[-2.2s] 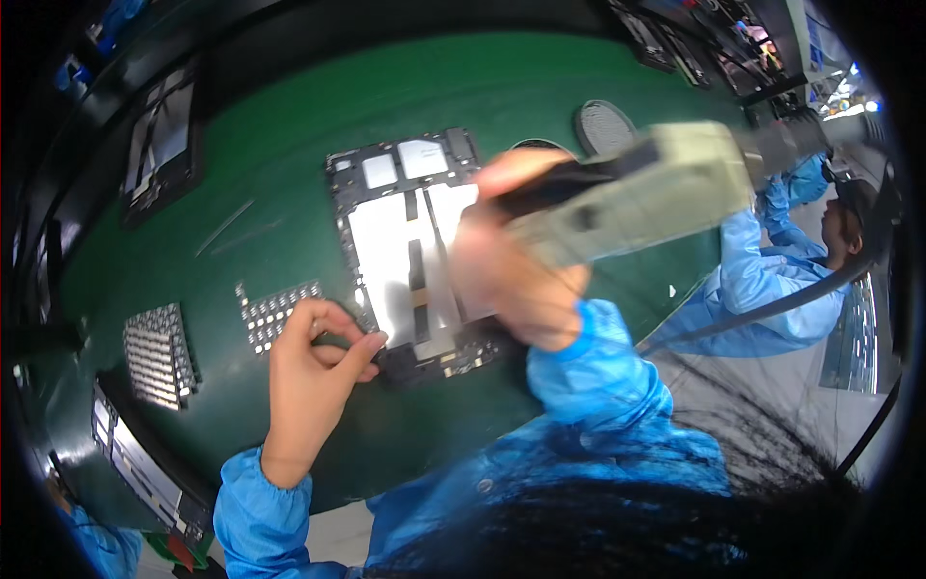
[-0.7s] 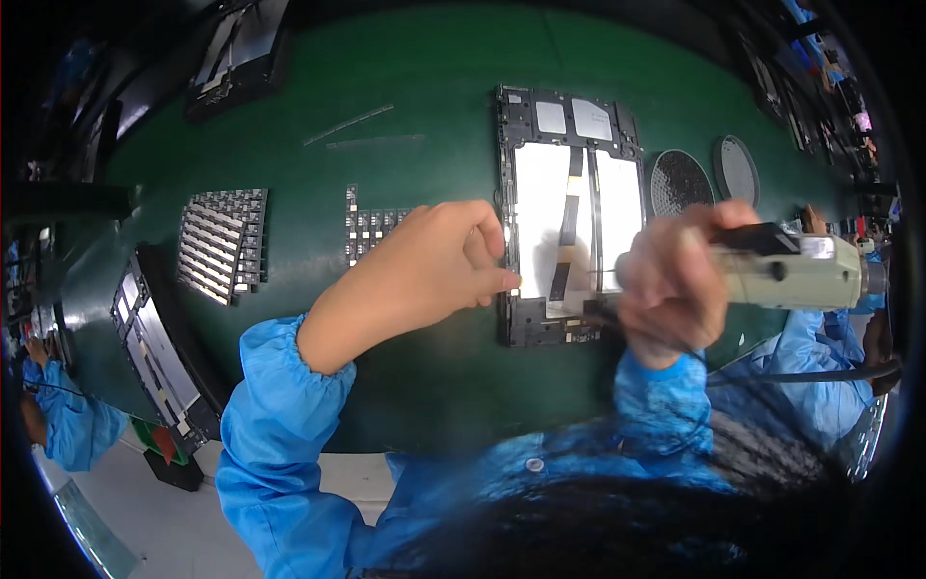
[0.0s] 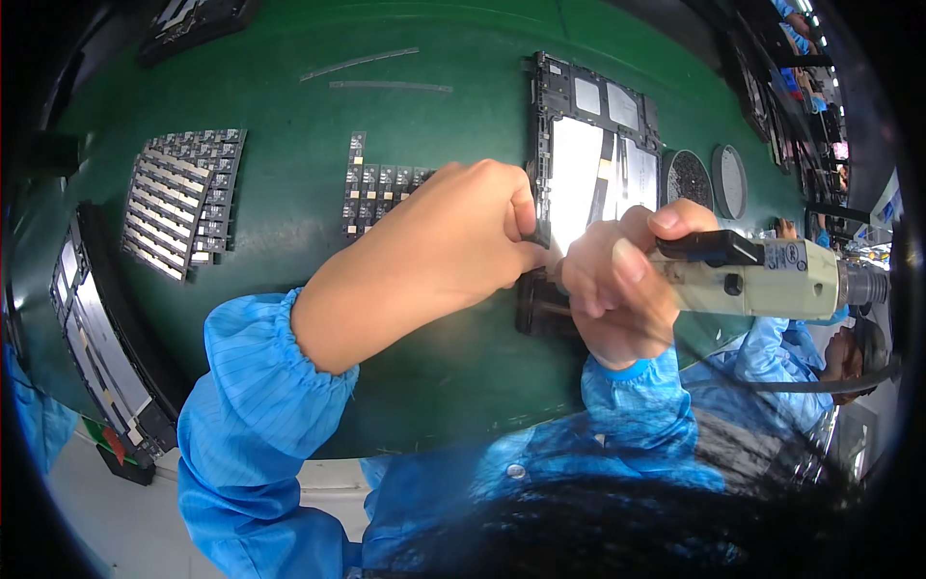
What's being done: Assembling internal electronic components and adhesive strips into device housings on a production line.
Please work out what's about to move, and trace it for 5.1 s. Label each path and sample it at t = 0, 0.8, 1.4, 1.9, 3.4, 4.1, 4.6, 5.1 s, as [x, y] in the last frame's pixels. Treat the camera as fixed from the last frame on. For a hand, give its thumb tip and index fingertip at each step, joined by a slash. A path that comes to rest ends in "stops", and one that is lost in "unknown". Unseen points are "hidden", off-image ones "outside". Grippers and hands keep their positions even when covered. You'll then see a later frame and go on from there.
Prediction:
pale green electric screwdriver: [745, 278] [702, 258] [808, 260] [811, 267] [801, 267] [788, 263] [794, 270] [785, 270]
black tablet housing with silver panel: [593, 188] [593, 188] [597, 192] [639, 23] outside stops
black tablet housing with silver panel: hidden hidden [751, 77] [751, 77] [751, 77] [751, 77] [751, 77] [734, 60]
small two-row panel of mini circuit boards: [385, 197] [385, 197] [385, 197] [385, 197] [407, 188] [445, 179] stops
left hand: [527, 249]/[516, 234] [528, 254]/[514, 239] [551, 340]/[568, 275] [585, 99]/[591, 55] [333, 178]/[327, 128] [123, 495]/[93, 485] [709, 112]/[700, 69] [720, 80]/[717, 48]
right hand: [612, 250]/[658, 217] [578, 238]/[600, 220] [756, 244]/[756, 190] [775, 242]/[782, 212] [759, 235]/[768, 215] [751, 231]/[757, 212] [762, 231]/[772, 221] [755, 231]/[767, 221]

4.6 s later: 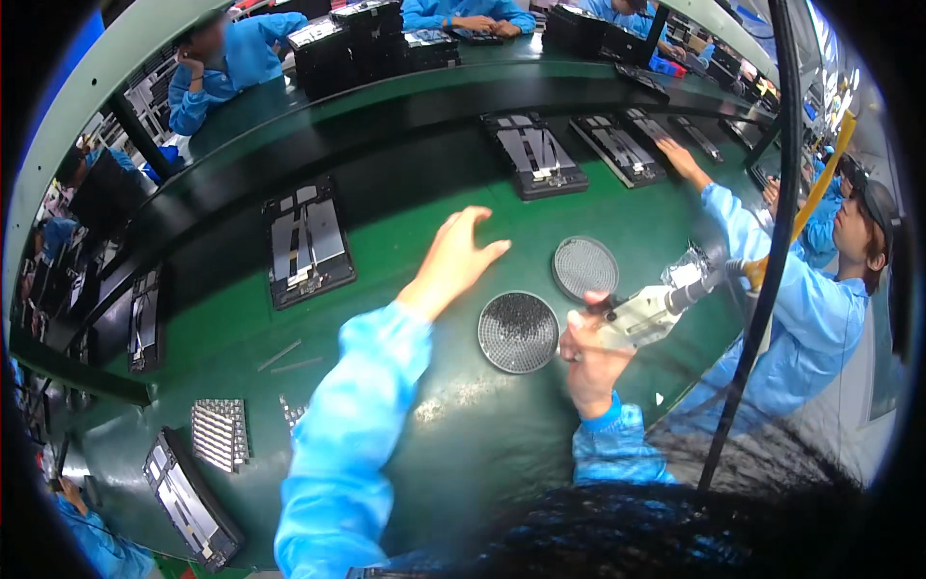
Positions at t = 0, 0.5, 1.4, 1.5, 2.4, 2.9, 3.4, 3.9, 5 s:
pale green electric screwdriver: [644, 316] [650, 316] [646, 292] [689, 290] [614, 313] [602, 311] [584, 308] [605, 328] [449, 364]
black tablet housing with silver panel: [535, 155] [543, 152] [388, 373] [415, 363] [420, 377] stops
small two-row panel of mini circuit boards: [294, 415] [294, 415] [294, 415] [294, 415] [294, 415] [312, 417] [308, 416] [317, 412] [315, 411]
left hand: [506, 246]/[487, 215] [536, 186]/[519, 159] [368, 460]/[348, 434] [398, 458]/[378, 427] [342, 463]/[339, 428] [290, 424]/[282, 401] [300, 441]/[280, 402] [305, 430]/[278, 394] [386, 432]/[383, 425]
right hand: [572, 319]/[591, 296] [582, 317]/[601, 292] [594, 297]/[603, 266] [631, 292]/[639, 263] [552, 320]/[560, 294] [541, 318]/[552, 294] [527, 316]/[538, 296] [556, 327]/[550, 289] [394, 384]/[385, 355]

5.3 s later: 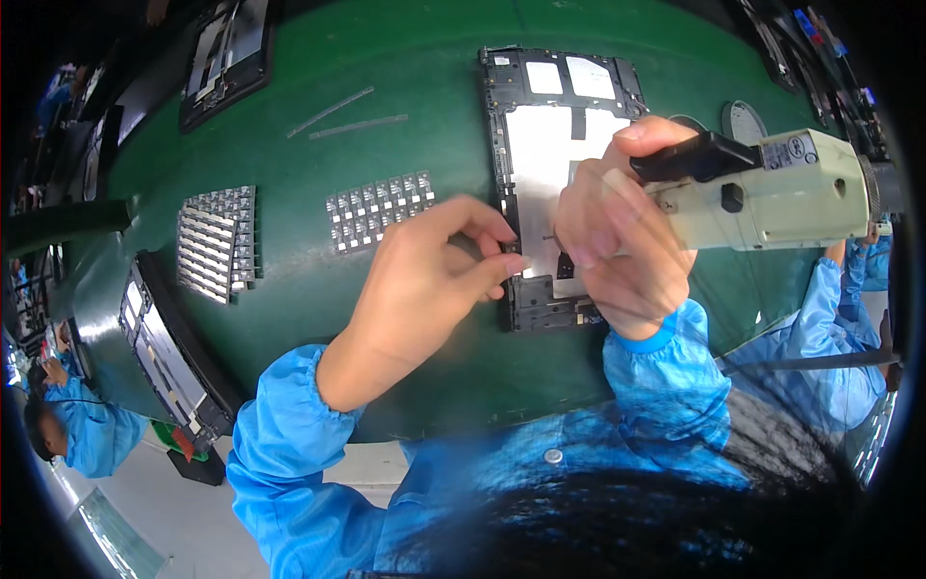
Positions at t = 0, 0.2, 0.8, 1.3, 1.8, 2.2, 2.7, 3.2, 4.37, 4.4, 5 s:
pale green electric screwdriver: [760, 198] [745, 218] [704, 202] [686, 199] [671, 174] [828, 224] [812, 210] [813, 208] [685, 277] [685, 279] [724, 271]
left hand: [509, 267]/[493, 248] [514, 259]/[478, 236] [508, 271]/[482, 239] [514, 266]/[477, 242] [499, 264]/[478, 237] [498, 276]/[469, 246] [493, 282]/[464, 249] [500, 274]/[476, 247] [507, 256]/[486, 243] [508, 256]/[486, 243] [518, 252]/[497, 240]
right hand: [607, 196]/[615, 135] [561, 198]/[587, 138] [549, 194]/[563, 136] [503, 196]/[534, 168] [514, 202]/[529, 165] [764, 188]/[779, 166] [740, 176]/[757, 159] [743, 179]/[754, 161] [573, 258]/[605, 182] [573, 259]/[606, 183] [555, 232]/[602, 206]

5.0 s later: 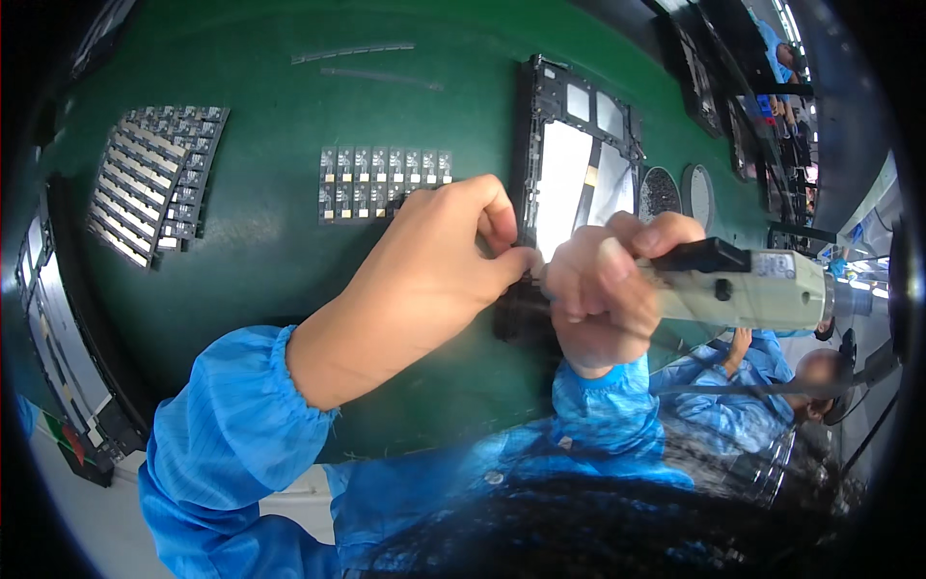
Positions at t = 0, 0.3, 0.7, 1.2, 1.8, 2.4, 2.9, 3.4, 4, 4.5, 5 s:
pale green electric screwdriver: [741, 289] [684, 281] [651, 237] hidden hidden [830, 368] [782, 281] [768, 272] [776, 274] [770, 263] [766, 265]
black tablet housing with silver panel: [579, 195] [579, 195] [579, 195] [579, 195] [579, 195] [579, 195] [579, 195] [497, 103] outside stops
black tablet housing with silver panel: hidden [751, 75] [751, 75] [751, 75] [751, 75] [751, 75] [751, 75] [751, 75] [751, 75] [677, 31] [659, 140]
left hand: [524, 260]/[501, 245] [508, 249]/[486, 244] [487, 247]/[479, 231] unknown
right hand: [601, 245]/[647, 231] [563, 249]/[569, 256] [559, 237]/[577, 196] unknown

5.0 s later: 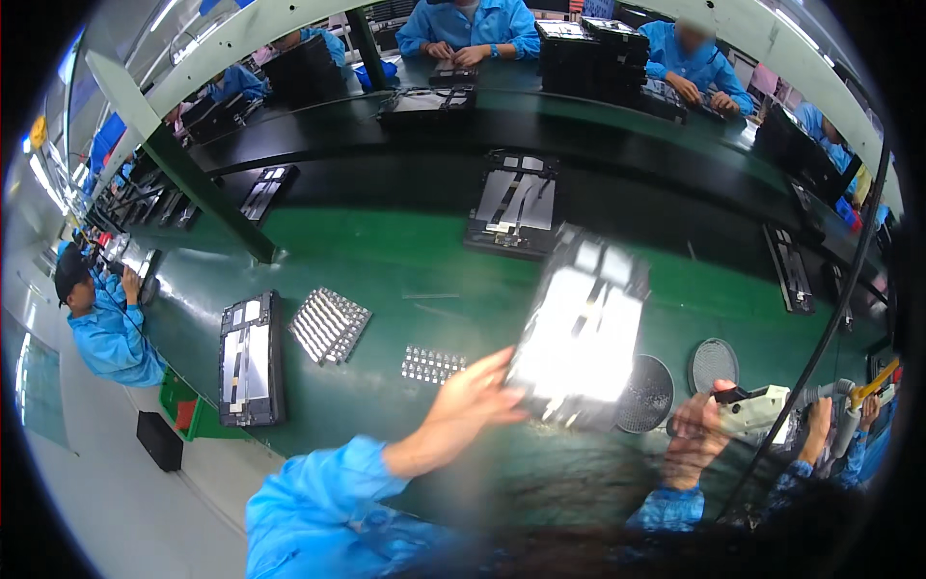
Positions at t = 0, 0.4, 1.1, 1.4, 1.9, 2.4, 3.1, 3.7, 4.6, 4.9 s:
pale green electric screwdriver: [752, 410] [761, 401] [749, 410] [755, 409] [739, 414] [737, 410] [724, 404] [710, 403] [510, 397] [518, 399]
black tablet housing with silver panel: [582, 330] [539, 390] stops
small two-row panel of mini circuit boards: [433, 366] [433, 366] [432, 348] [426, 342] stops
left hand: [518, 394]/[515, 354] [456, 429]/[456, 390] [458, 359]/[453, 352] [465, 376]/[475, 364] [475, 435]/[480, 424] [463, 429]/[469, 418] [462, 429]/[460, 406] [469, 430]/[467, 410] stops
right hand: [711, 402]/[715, 384] [725, 389]/[724, 364] [708, 407]/[715, 376] [723, 395]/[720, 371] [720, 405]/[716, 373] [702, 404]/[711, 374] [670, 388]/[686, 369] [669, 389]/[679, 371] [496, 399]/[502, 370] [493, 397]/[509, 369]

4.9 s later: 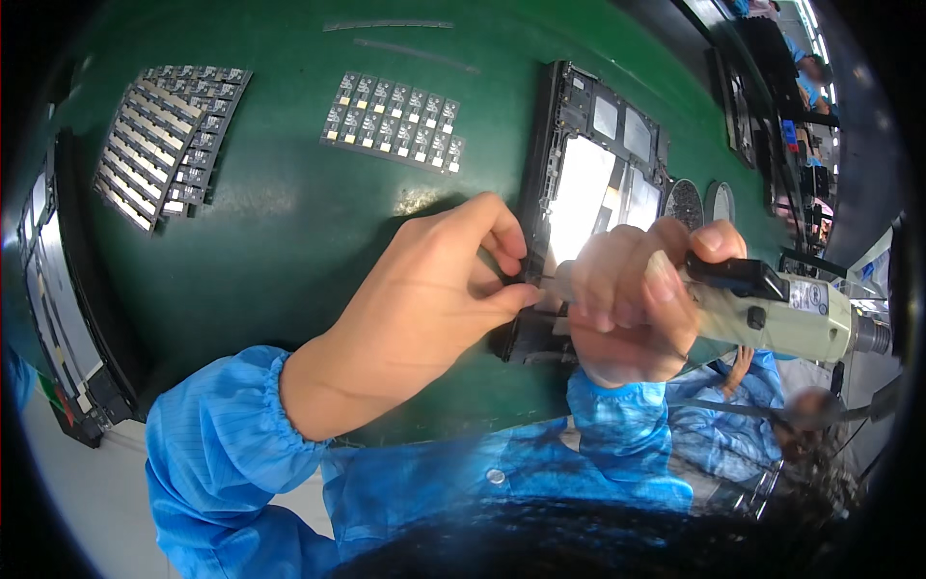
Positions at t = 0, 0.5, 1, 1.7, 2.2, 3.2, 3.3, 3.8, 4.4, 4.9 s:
pale green electric screwdriver: [770, 314] [756, 312] [744, 318] [778, 283] [774, 282] [751, 363] [748, 362] [747, 350] [679, 339] [838, 336]
left hand: [525, 297]/[512, 261] [518, 289]/[501, 259] [534, 300]/[517, 263] [479, 300]/[469, 255] [482, 302]/[470, 256] [514, 283]/[508, 259] [514, 283]/[510, 259] [519, 284]/[511, 259] [517, 279]/[511, 251] [558, 324]/[592, 258]
right hand: [650, 268]/[705, 225] [591, 251]/[650, 236] [605, 263]/[658, 249] [735, 240]/[746, 227] [724, 238]/[736, 232] [652, 314]/[702, 276] [647, 312]/[700, 275] [631, 295]/[669, 261] [530, 301]/[572, 306] [817, 337]/[821, 248]

